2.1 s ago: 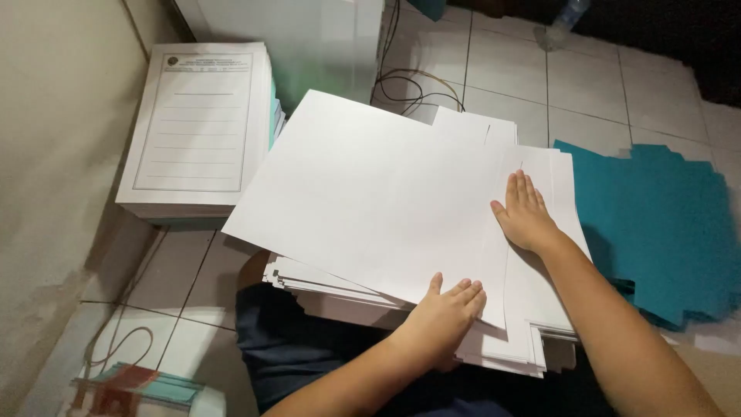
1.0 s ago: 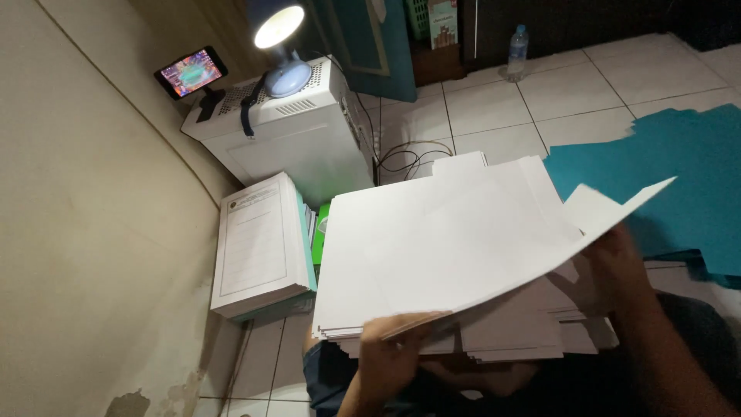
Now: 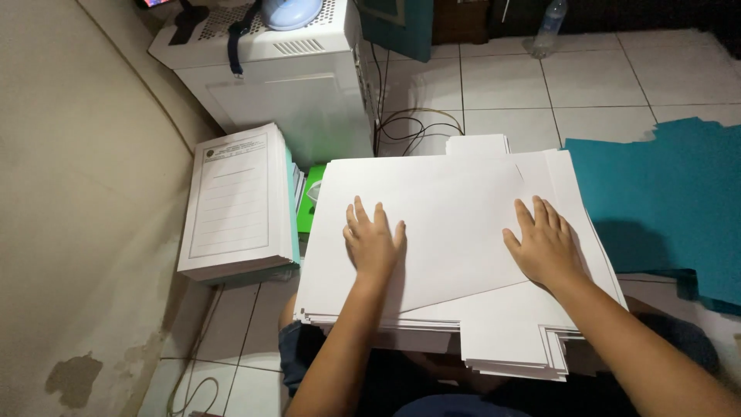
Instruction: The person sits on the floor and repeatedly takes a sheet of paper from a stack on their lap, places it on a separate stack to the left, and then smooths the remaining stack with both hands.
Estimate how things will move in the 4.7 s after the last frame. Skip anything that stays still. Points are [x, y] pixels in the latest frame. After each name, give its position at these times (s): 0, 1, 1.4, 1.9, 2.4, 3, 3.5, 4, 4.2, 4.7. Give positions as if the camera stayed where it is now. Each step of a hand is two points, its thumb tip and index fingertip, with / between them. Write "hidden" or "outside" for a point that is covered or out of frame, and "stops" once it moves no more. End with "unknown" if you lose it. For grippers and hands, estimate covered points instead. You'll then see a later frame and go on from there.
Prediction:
white paper folder with printed cover: [452, 237] [450, 236] [448, 237] [442, 235] [460, 238] [456, 240] [468, 241] [464, 252] [459, 258] [419, 247]
left hand: [400, 225]/[379, 208] [396, 215]/[379, 197] [396, 214]/[377, 198] [393, 213]/[384, 196] [427, 246]/[415, 220] [397, 205]/[382, 188] [421, 280]/[406, 253] [432, 321]/[406, 269] [409, 338]/[408, 290] [352, 323]/[372, 305]
right hand: [505, 230]/[519, 206] [467, 191]/[489, 168] [490, 254]/[518, 223] [424, 202]/[432, 179] [500, 234]/[530, 208] [503, 231]/[531, 204] [514, 233]/[536, 211] [557, 232]/[548, 226] [574, 228]/[563, 216] [499, 272]/[522, 231]

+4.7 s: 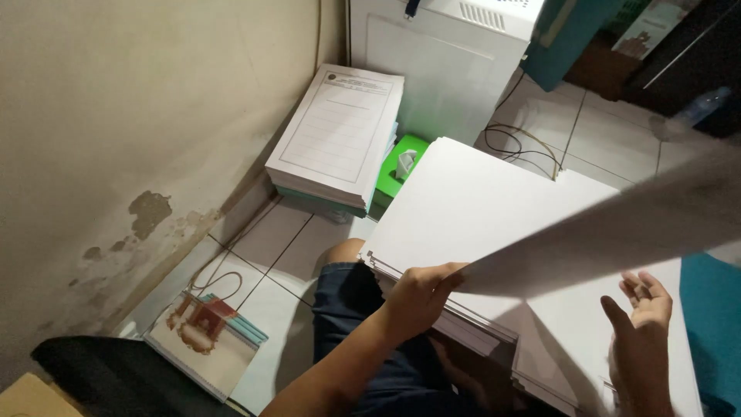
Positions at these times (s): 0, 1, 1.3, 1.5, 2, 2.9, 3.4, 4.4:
white paper folder with printed cover: [602, 232] [304, 129] [332, 143] [350, 100] [345, 123] [341, 123] stops
white paper folder with printed cover: [498, 220] [498, 220] [498, 220] [498, 220] [498, 220] [498, 220] [498, 220] [572, 277]
left hand: [455, 275]/[475, 270] [238, 193]/[243, 190] [242, 170]/[244, 156] [242, 114]/[249, 99] [286, 149]/[269, 132] [295, 173]/[277, 143] [447, 229]/[450, 214] [565, 385]/[568, 359]
right hand: [605, 299]/[642, 274] [343, 174]/[348, 178] [369, 172]/[366, 168] [387, 115]/[386, 107] [365, 148]/[386, 128] [337, 192]/[357, 149] [457, 190]/[450, 181] [582, 405]/[584, 375]

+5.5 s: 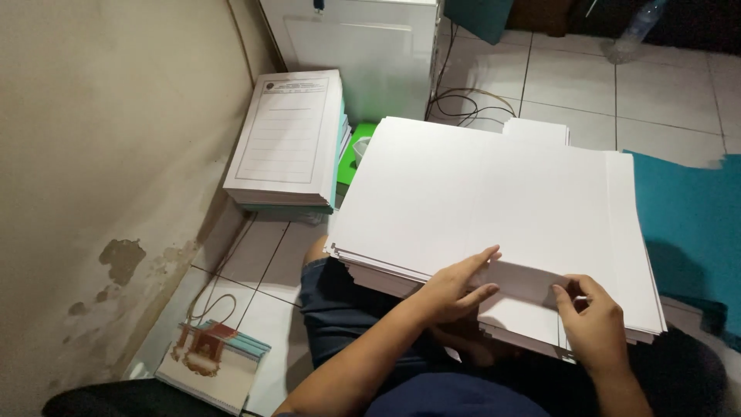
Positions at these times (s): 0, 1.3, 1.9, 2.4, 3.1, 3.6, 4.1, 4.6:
left hand: [495, 290]/[496, 248] [496, 296]/[495, 256] [493, 270]/[494, 257] [501, 295]/[494, 273] [488, 279]/[493, 261] [486, 275]/[490, 258] [494, 268]/[494, 257] [510, 292]/[512, 276]
right hand: [558, 290]/[558, 286] [537, 283]/[539, 266] [552, 287]/[536, 291] [516, 309]/[531, 268] [512, 273]/[537, 245] [497, 275]/[514, 245] [498, 288]/[503, 253] [567, 289]/[570, 262]

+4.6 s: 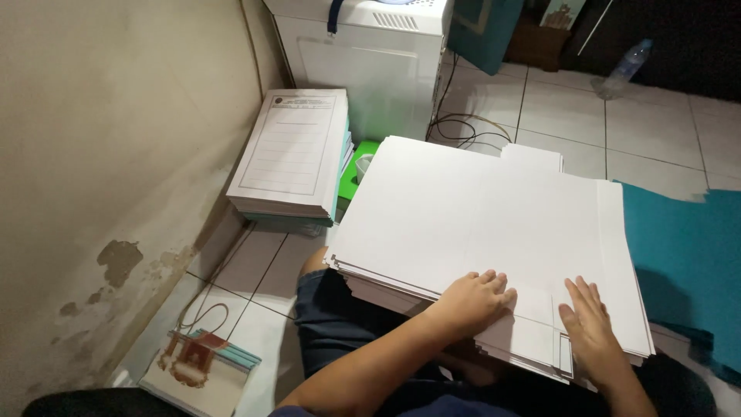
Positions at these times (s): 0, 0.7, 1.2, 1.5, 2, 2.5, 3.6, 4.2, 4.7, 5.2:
white paper folder with printed cover: [489, 229] [495, 227] [509, 225] [516, 239] [478, 215] [467, 215] [465, 208] [471, 217] [476, 213] [567, 229]
left hand: [509, 307]/[510, 292] [502, 294]/[519, 291] [505, 272]/[524, 276] [499, 300]/[511, 303] [530, 297]/[553, 284] [532, 302]/[566, 299] [530, 302]/[560, 297] [536, 303]/[560, 295] [540, 291]/[571, 285] [461, 205]/[454, 212]
right hand: [564, 306]/[566, 281] [652, 325]/[650, 320] [693, 340]/[688, 325] [637, 341]/[657, 322] [581, 308]/[591, 269] [569, 290]/[584, 262] [557, 268]/[572, 249] [567, 196]/[583, 179] [673, 217]/[651, 208] [666, 253]/[665, 256]

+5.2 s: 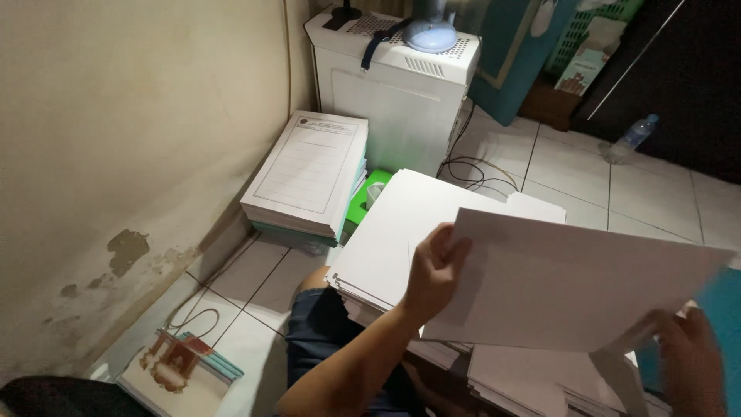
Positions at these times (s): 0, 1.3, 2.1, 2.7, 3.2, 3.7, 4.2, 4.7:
white paper folder with printed cover: [567, 284] [507, 284] [505, 291] [511, 279] [505, 283] [513, 281] [503, 285] [503, 291]
left hand: [470, 245]/[463, 250] [480, 297]/[475, 255] [473, 257]/[454, 230] [467, 237]/[460, 216] [451, 234]/[449, 213] [456, 232]/[449, 212] [460, 283]/[461, 253] [467, 263]/[462, 235]
right hand: [662, 322]/[661, 325] [542, 305]/[564, 279] [530, 256]/[554, 245] [468, 262]/[482, 241] [556, 272]/[576, 255] [457, 254]/[473, 228] [540, 291]/[570, 268] [520, 294]/[569, 276]

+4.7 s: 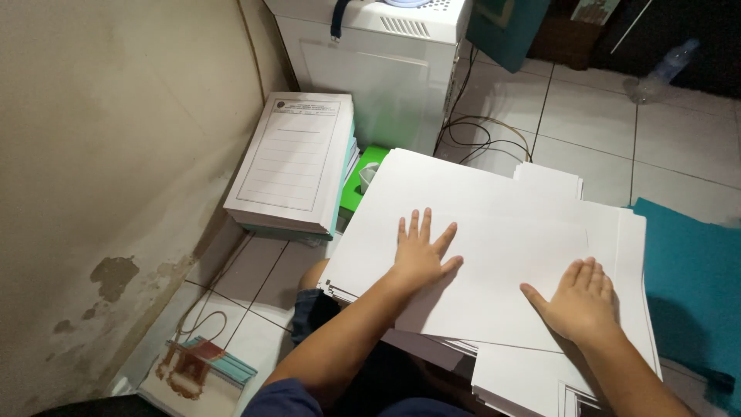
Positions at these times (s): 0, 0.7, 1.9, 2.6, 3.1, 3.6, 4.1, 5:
white paper folder with printed cover: [504, 284] [510, 279] [497, 282] [509, 284] [478, 176] [312, 137] [278, 156] [288, 150]
left hand: [462, 259]/[456, 225] [434, 234]/[432, 211] [432, 321]/[432, 282] [396, 299]/[414, 290] [343, 274]/[371, 261] [242, 211]/[242, 208] [251, 219]/[218, 198] [247, 211]/[229, 190]
right hand: [523, 284]/[578, 259] [544, 253]/[580, 234] [562, 312]/[607, 303] [666, 287]/[647, 291] [481, 280]/[492, 264] [346, 215]/[352, 206] [295, 233]/[313, 176] [304, 226]/[312, 191]

